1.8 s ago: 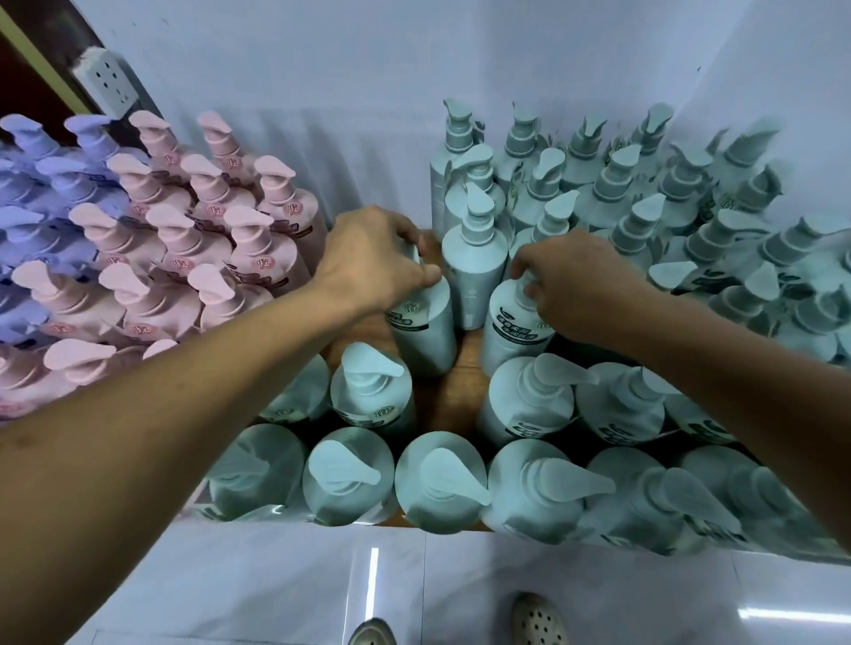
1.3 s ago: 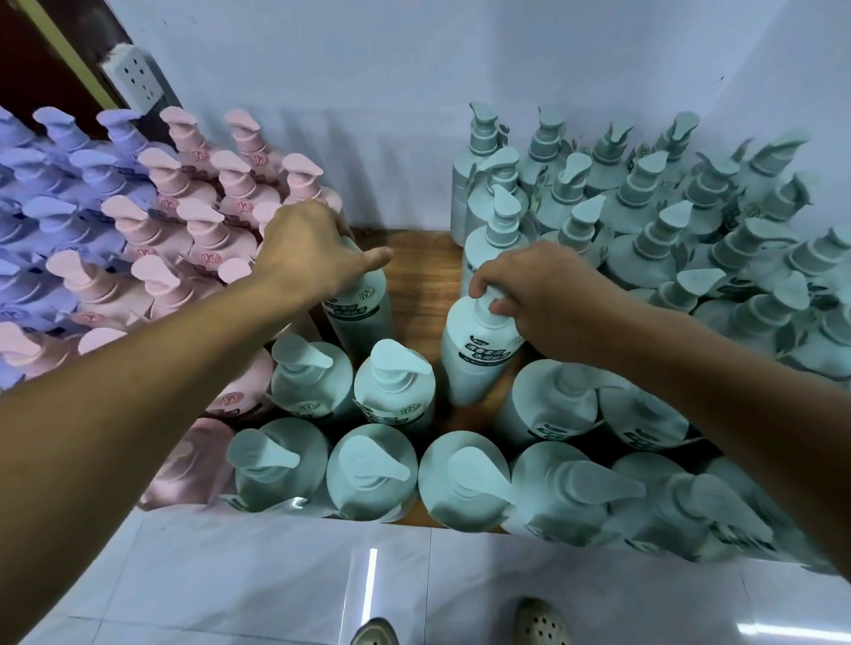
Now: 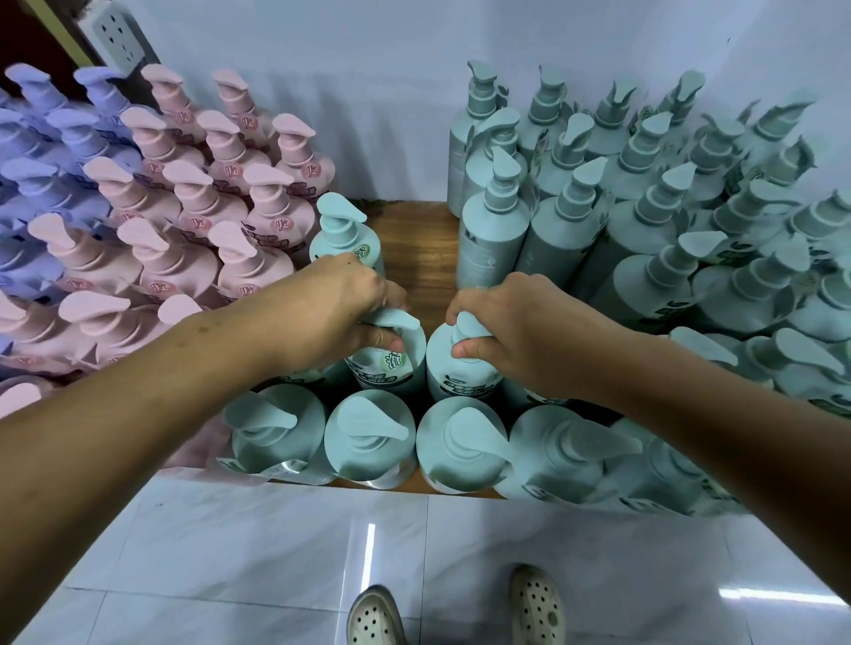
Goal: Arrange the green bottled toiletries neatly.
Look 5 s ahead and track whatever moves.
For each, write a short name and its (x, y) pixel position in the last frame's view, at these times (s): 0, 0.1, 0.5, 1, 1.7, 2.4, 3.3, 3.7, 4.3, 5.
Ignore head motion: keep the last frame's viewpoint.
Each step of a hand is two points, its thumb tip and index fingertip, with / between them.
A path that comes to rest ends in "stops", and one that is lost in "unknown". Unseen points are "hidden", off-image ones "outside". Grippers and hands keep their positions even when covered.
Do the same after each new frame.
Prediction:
green pump bottle: (344, 239) (344, 239) (344, 239) (347, 266) (335, 266) (329, 280) (327, 275) (328, 275) (345, 242) (345, 242)
green pump bottle: (648, 289) (648, 289) (648, 289) (636, 292) (500, 268) (396, 281) (396, 281) (396, 282) (416, 295) (416, 295)
green pump bottle: (560, 233) (560, 233) (560, 233) (560, 233) (560, 233) (560, 233) (560, 233) (560, 233) (560, 233) (597, 227)
left hand: (409, 342)/(392, 322) (411, 348)/(401, 328) (415, 300)/(409, 292) (352, 221)/(356, 204) (326, 219)/(335, 206) (331, 252)/(346, 227) (322, 249)/(339, 233) (316, 252)/(334, 234) (460, 199)/(462, 181) (519, 185)/(518, 149)
right hand: (445, 341)/(444, 313) (448, 341)/(445, 314) (448, 341)/(452, 324) (650, 253)/(682, 236) (492, 236)/(538, 238) (375, 256)/(412, 253) (373, 249)/(408, 250) (372, 264)/(399, 249) (546, 215)/(551, 195) (567, 197)/(558, 179)

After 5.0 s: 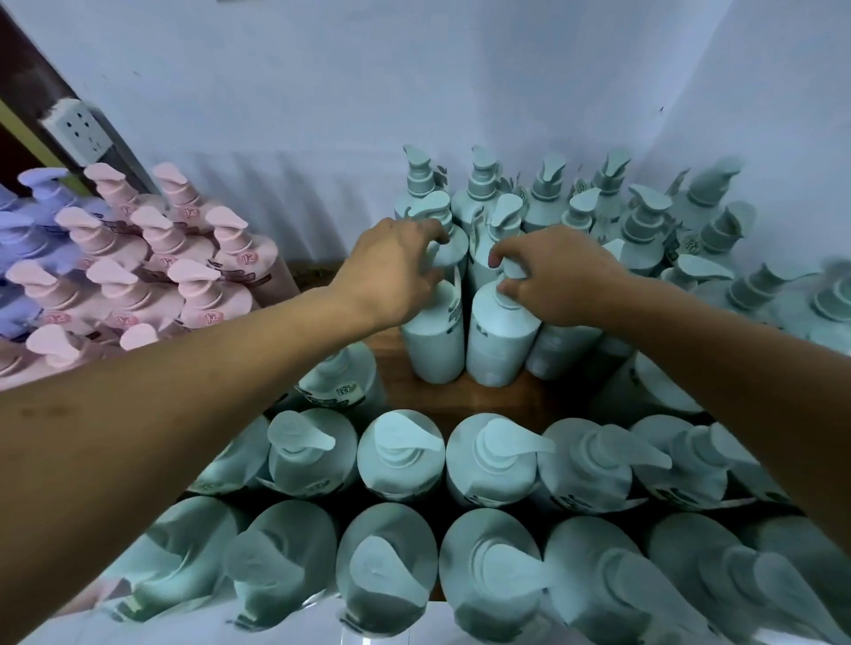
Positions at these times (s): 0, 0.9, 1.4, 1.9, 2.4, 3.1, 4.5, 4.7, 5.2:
green pump bottle: (433, 326) (430, 340) (423, 364) (417, 384) (423, 378) hidden (432, 348) stops
green pump bottle: (501, 326) (500, 345) (493, 363) (484, 389) (486, 386) (592, 403) stops
green pump bottle: (565, 339) (565, 339) (565, 339) (565, 339) (565, 339) (611, 335) (625, 382) (619, 395) (614, 394)
green pump bottle: hidden hidden (691, 360) (691, 360) (691, 360) (710, 384) (706, 389) (703, 389) (695, 387)
left hand: (444, 269)/(443, 233) (447, 289)/(450, 265) (437, 317)/(436, 299) (428, 349)/(433, 329) (414, 350)/(420, 338) (672, 267)/(604, 271) (634, 351)/(627, 315) (635, 373)/(613, 333) (626, 372)/(607, 333)
right hand: (495, 277)/(487, 258) (495, 287)/(549, 292) (486, 319)/(497, 303) (469, 348)/(485, 332) (464, 354)/(495, 335) (681, 321)/(778, 358) (689, 324)/(771, 359) (688, 325)/(769, 359) (687, 327)/(748, 358)

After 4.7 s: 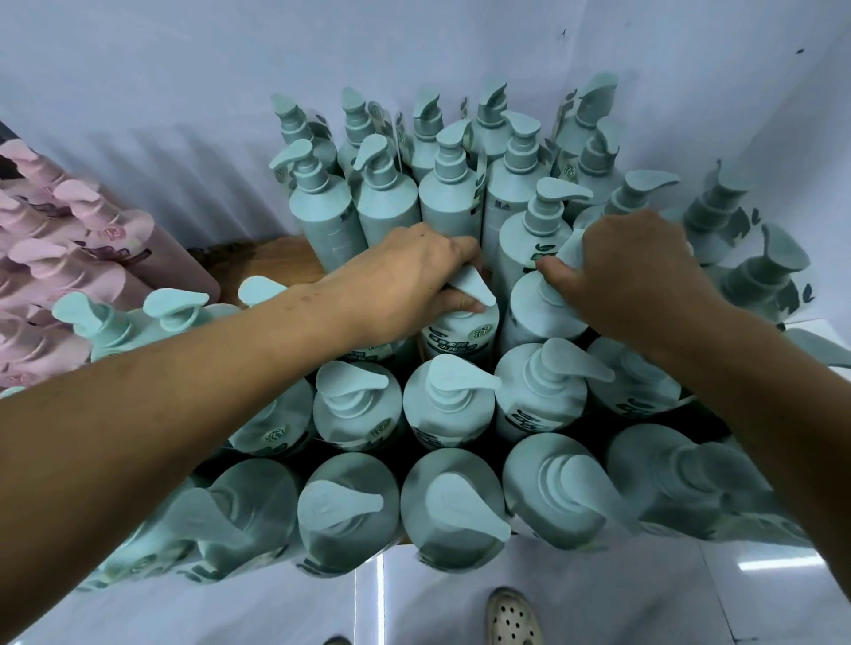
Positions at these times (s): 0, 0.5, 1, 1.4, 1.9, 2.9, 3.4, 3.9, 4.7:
green pump bottle: (751, 286) (751, 286) hidden hidden hidden (726, 294) (715, 299) (707, 306) (698, 305)
left hand: (489, 302)/(473, 265) (481, 302)/(467, 266) (481, 304)/(468, 267) (479, 303)/(470, 264) (477, 304)/(466, 266) (653, 267)/(742, 252) (687, 273)/(701, 264) (699, 265)/(669, 248) (689, 265)/(668, 245)
right hand: (540, 247)/(607, 271) (540, 250)/(594, 273) (589, 265)/(544, 301) (532, 278)/(522, 254) (535, 284)/(514, 264) (780, 234)/(761, 221) (817, 277)/(735, 245) (759, 279)/(734, 248) (728, 263)/(731, 262)

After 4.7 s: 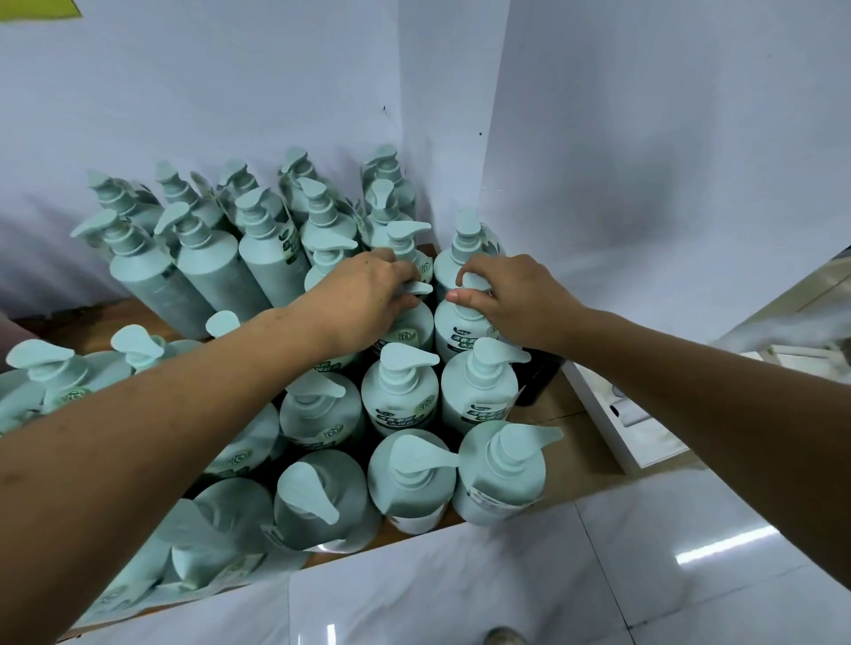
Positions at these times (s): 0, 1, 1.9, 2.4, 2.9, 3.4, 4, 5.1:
green pump bottle: (406, 249) (406, 249) (411, 259) (410, 259) (407, 258) (400, 259) (384, 268) (32, 309)
green pump bottle: (328, 262) (328, 262) (328, 262) (328, 262) (328, 262) (328, 262) (272, 284) outside
left hand: (419, 293)/(412, 278) (420, 246)/(416, 231) (403, 236)/(404, 218) (398, 235)/(402, 214) (398, 234)/(403, 213) (409, 233)/(401, 204) (268, 253)/(254, 251) outside
right hand: (448, 289)/(464, 287) (459, 232)/(468, 203) (459, 237)/(446, 235) (456, 236)/(450, 219) (452, 232)/(458, 222) (446, 236)/(444, 220) (375, 236)/(373, 226) outside/(12, 249)

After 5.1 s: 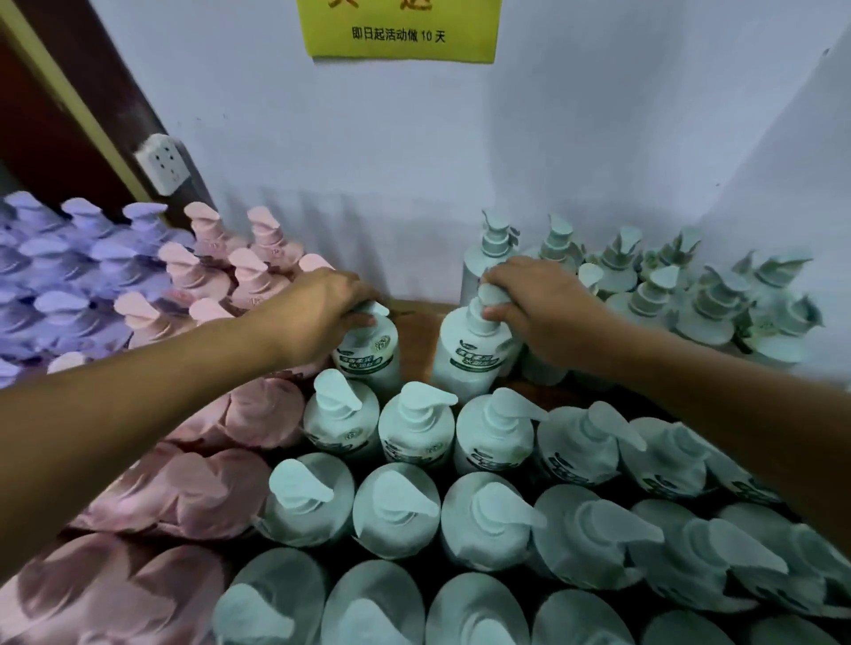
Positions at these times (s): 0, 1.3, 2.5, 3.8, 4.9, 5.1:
green pump bottle: (472, 348) (435, 355) stops
green pump bottle: (508, 307) (508, 307) (503, 331) (522, 370) (654, 358) (654, 358)
green pump bottle: (568, 308) (568, 308) (553, 333) (577, 377) (625, 365) (625, 365)
green pump bottle: (655, 308) (655, 308) (655, 308) (655, 308) (639, 338) (637, 343)
green pump bottle: (707, 313) (707, 313) (707, 313) (707, 313) (692, 340) (689, 341)
left hand: (374, 312)/(376, 298) (507, 282)/(523, 239) (486, 287)/(521, 284) (524, 343)/(521, 331) (688, 274)/(664, 249) (686, 289)/(662, 290)
right hand: (481, 303)/(483, 292) (618, 264)/(575, 253) (560, 289)/(555, 279) (573, 355)/(563, 344) (709, 289)/(723, 260) (701, 286)/(706, 265)

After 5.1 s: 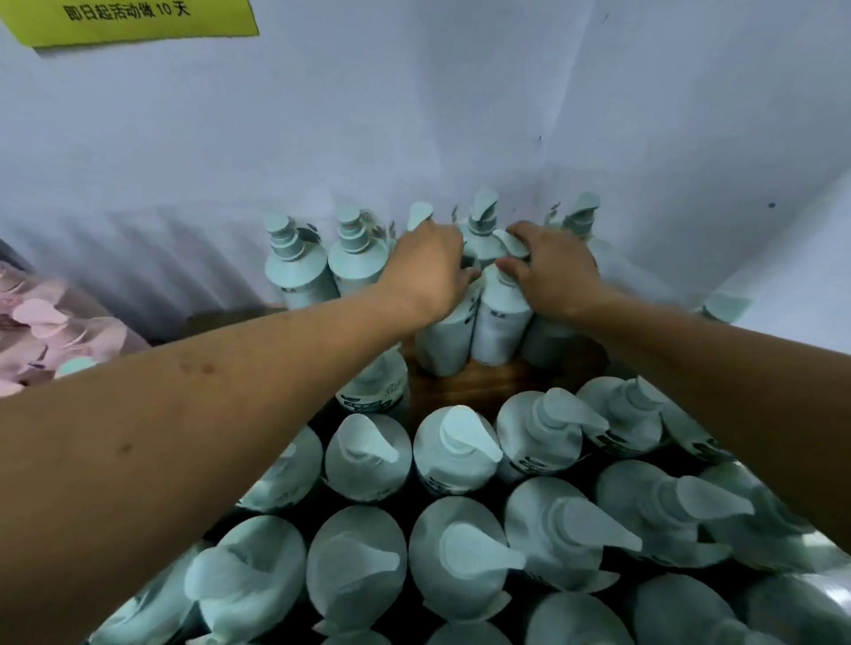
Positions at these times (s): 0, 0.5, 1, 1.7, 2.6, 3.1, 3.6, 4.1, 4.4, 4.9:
green pump bottle: (447, 326) (441, 333) (442, 335) (460, 373) (459, 375) (462, 383) hidden hidden hidden hidden
green pump bottle: (501, 313) (508, 321) (505, 323) (528, 364) (526, 362) (535, 359) stops
green pump bottle: (576, 295) (576, 295) (576, 295) (576, 295) (576, 295) (576, 295) (576, 304) (599, 347) stops
left hand: (475, 263)/(444, 269) (461, 283)/(451, 262) (461, 289)/(459, 267) (479, 355)/(487, 335) (472, 360)/(481, 338) (546, 320)/(545, 291) (567, 337)/(570, 318) (562, 336)/(571, 318) (562, 334)/(575, 314) (541, 330)/(536, 309)
right hand: (496, 256)/(504, 231) (552, 282)/(525, 309) (512, 277)/(504, 265) (528, 334)/(518, 322) (517, 348)/(505, 316) (576, 224)/(612, 259) (570, 280)/(573, 265) (595, 333)/(578, 320) (591, 335)/(575, 321) (671, 341)/(662, 316)

